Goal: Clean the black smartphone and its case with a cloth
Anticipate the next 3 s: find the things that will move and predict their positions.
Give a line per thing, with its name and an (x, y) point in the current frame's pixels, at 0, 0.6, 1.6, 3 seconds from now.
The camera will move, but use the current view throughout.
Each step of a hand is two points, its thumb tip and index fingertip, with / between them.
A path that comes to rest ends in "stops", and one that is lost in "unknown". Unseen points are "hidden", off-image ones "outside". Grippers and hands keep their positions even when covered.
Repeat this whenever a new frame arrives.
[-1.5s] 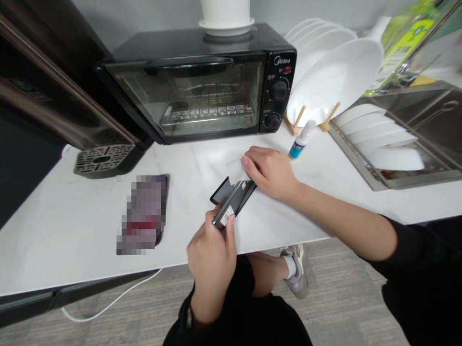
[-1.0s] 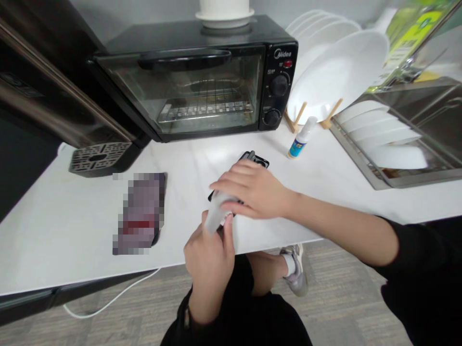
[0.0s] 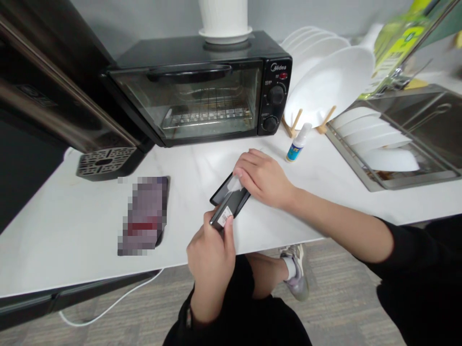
black smartphone: (231, 201) (232, 200) (247, 176) (227, 206)
grey cleaning cloth: (235, 181) (236, 168) (214, 218) (234, 185)
left hand: (227, 218)/(220, 217) (227, 218)/(219, 215) (222, 226)/(220, 222) (226, 219)/(219, 221)
right hand: (234, 174)/(235, 179) (241, 160)/(240, 167) (218, 239)/(193, 221) (231, 185)/(224, 179)

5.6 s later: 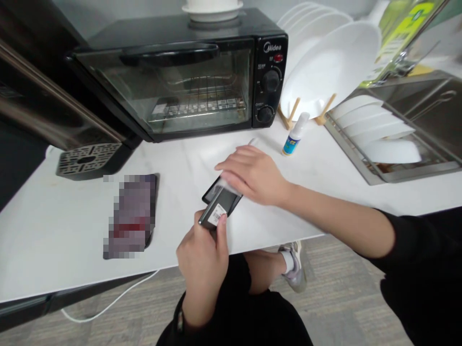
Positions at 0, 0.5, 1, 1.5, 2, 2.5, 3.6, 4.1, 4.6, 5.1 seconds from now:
black smartphone: (220, 205) (246, 166) (242, 170) (240, 166) (224, 199) (209, 187) (219, 186) (222, 186) (228, 186) hidden
grey cleaning cloth: (228, 180) (210, 216) (222, 190) (218, 195) (236, 173) (205, 160) (222, 173) (216, 174) (231, 176) (233, 171)
left hand: (220, 217)/(213, 220) (218, 220)/(213, 224) (217, 223)/(215, 227) (218, 221)/(214, 219) (222, 217)/(214, 219) (213, 184)/(212, 178) unknown
right hand: (221, 178)/(217, 172) (209, 225)/(194, 209) (204, 246)/(181, 232) (209, 223)/(190, 206) (227, 165)/(221, 165) (209, 164)/(180, 148) (200, 201)/(182, 193) (227, 175)/(203, 169) (243, 176)/(217, 164) (205, 212)/(194, 194)

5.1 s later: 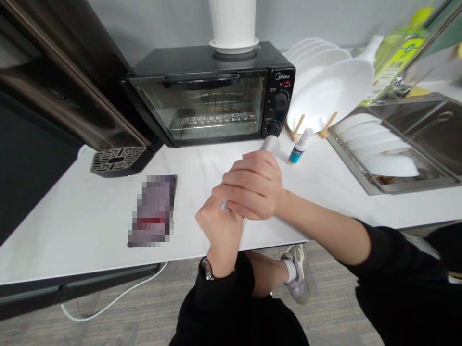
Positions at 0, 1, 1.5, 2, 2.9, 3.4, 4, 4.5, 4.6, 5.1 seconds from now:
grey cleaning cloth: (249, 173) (233, 185) (240, 177) (232, 183) (255, 153) (239, 165) (264, 147) (243, 162) (239, 170) (232, 192)
left hand: (230, 196)/(234, 196) (228, 193)/(234, 199) (234, 188)/(234, 177) (228, 191)/(233, 198) (229, 195)/(232, 192) (232, 187)/(231, 182) (228, 194)/(231, 202) (232, 189)/(232, 175) (231, 189)/(232, 179) (229, 192)/(234, 191)
right hand: (227, 203)/(217, 190) (242, 190)/(228, 180) (259, 163)/(240, 174) (240, 186)/(225, 178) (227, 208)/(214, 196) (257, 141)/(240, 158) (228, 212)/(213, 193) (259, 143)/(240, 158) (256, 153)/(236, 164) (241, 191)/(223, 183)

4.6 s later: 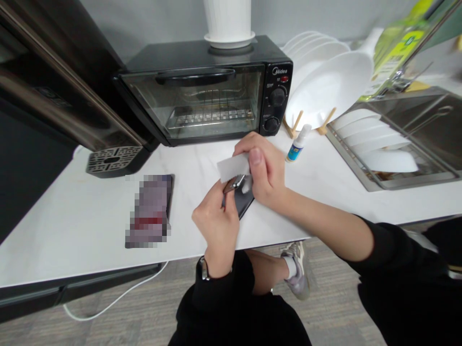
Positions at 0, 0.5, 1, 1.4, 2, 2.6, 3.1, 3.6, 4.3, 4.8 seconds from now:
black smartphone: (235, 184) (238, 183) (240, 182) (241, 181) (242, 180) (246, 175) (238, 186) (230, 196) (242, 181) (245, 182)
grey cleaning cloth: (235, 168) (228, 191) (242, 168) (223, 204) (242, 170) (246, 163) (232, 190) (237, 181) (239, 167) (243, 174)
left hand: (229, 188)/(230, 178) (227, 191)/(232, 190) (229, 188)/(230, 175) (228, 192)/(234, 186) (230, 188)/(231, 176) (230, 188)/(233, 172) (228, 190)/(233, 178) (230, 190)/(233, 181) (231, 188)/(232, 179) (230, 187)/(232, 173)
right hand: (253, 150)/(233, 162) (238, 190)/(219, 182) (258, 151)/(234, 162) (233, 206)/(218, 192) (258, 149)/(238, 167) (261, 138)/(246, 166) (241, 188)/(226, 184) (246, 169)/(232, 177) (253, 140)/(239, 164) (255, 146)/(241, 170)

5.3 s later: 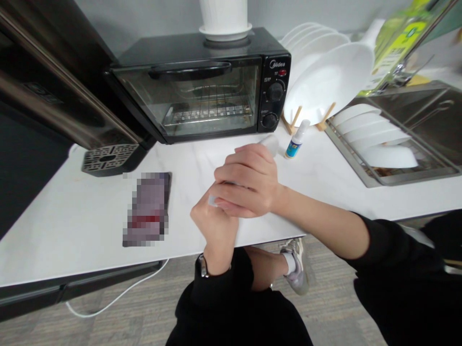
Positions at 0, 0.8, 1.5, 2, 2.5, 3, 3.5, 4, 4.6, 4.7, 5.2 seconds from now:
black smartphone: (236, 185) (226, 194) hidden hidden (237, 176) (226, 197) (235, 178) (222, 200) (222, 198) (230, 182) (229, 181)
grey cleaning cloth: (217, 197) (235, 181) (220, 197) (229, 185) (244, 159) (227, 182) (235, 164) (232, 185) (230, 182) (236, 167) (238, 171)
left hand: (229, 186)/(232, 183) (226, 186)/(228, 175) (227, 184)/(232, 177) (227, 184)/(229, 181) (229, 184)/(229, 177) (225, 189)/(230, 191) (227, 184)/(228, 184) (223, 189)/(229, 195) (225, 188)/(227, 202) (226, 186)/(228, 200) (226, 186)/(228, 195)
right hand: (220, 204)/(215, 193) (242, 156)/(215, 149) (230, 175)/(225, 184) (239, 154)/(222, 170) (251, 115)/(242, 158) (240, 153)/(231, 176) (249, 128)/(231, 161) (239, 159)/(231, 178) (241, 155)/(229, 174) (242, 137)/(234, 163) (239, 141)/(233, 168)

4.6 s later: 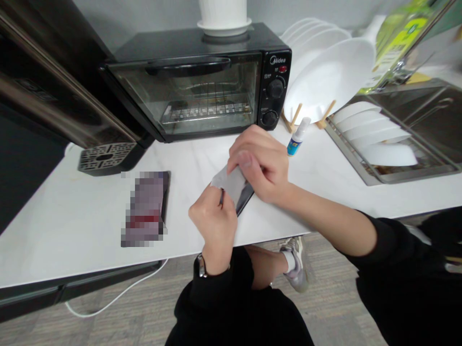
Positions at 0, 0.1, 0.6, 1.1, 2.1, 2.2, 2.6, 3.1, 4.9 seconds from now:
black smartphone: (222, 197) (230, 181) (229, 179) (220, 205) (233, 177) (231, 179) (220, 198) (221, 193) (251, 166)
grey cleaning cloth: (230, 181) (236, 166) (238, 169) (234, 187) (240, 161) (236, 162) (228, 178) (238, 163) (258, 141)
left hand: (225, 187)/(227, 201) (226, 184)/(228, 199) (225, 185)/(228, 194) (223, 186)/(227, 184) (226, 184)/(227, 182) (225, 184)/(226, 182) (222, 190)/(227, 198) (221, 187)/(222, 176) (242, 185)/(227, 163)
right hand: (242, 153)/(230, 172) (243, 134)/(234, 161) (239, 139)/(233, 166) (224, 184)/(218, 180) (237, 129)/(235, 159) (237, 131)/(236, 162) (222, 181)/(226, 179) (220, 165)/(232, 164) (282, 113)/(274, 125)

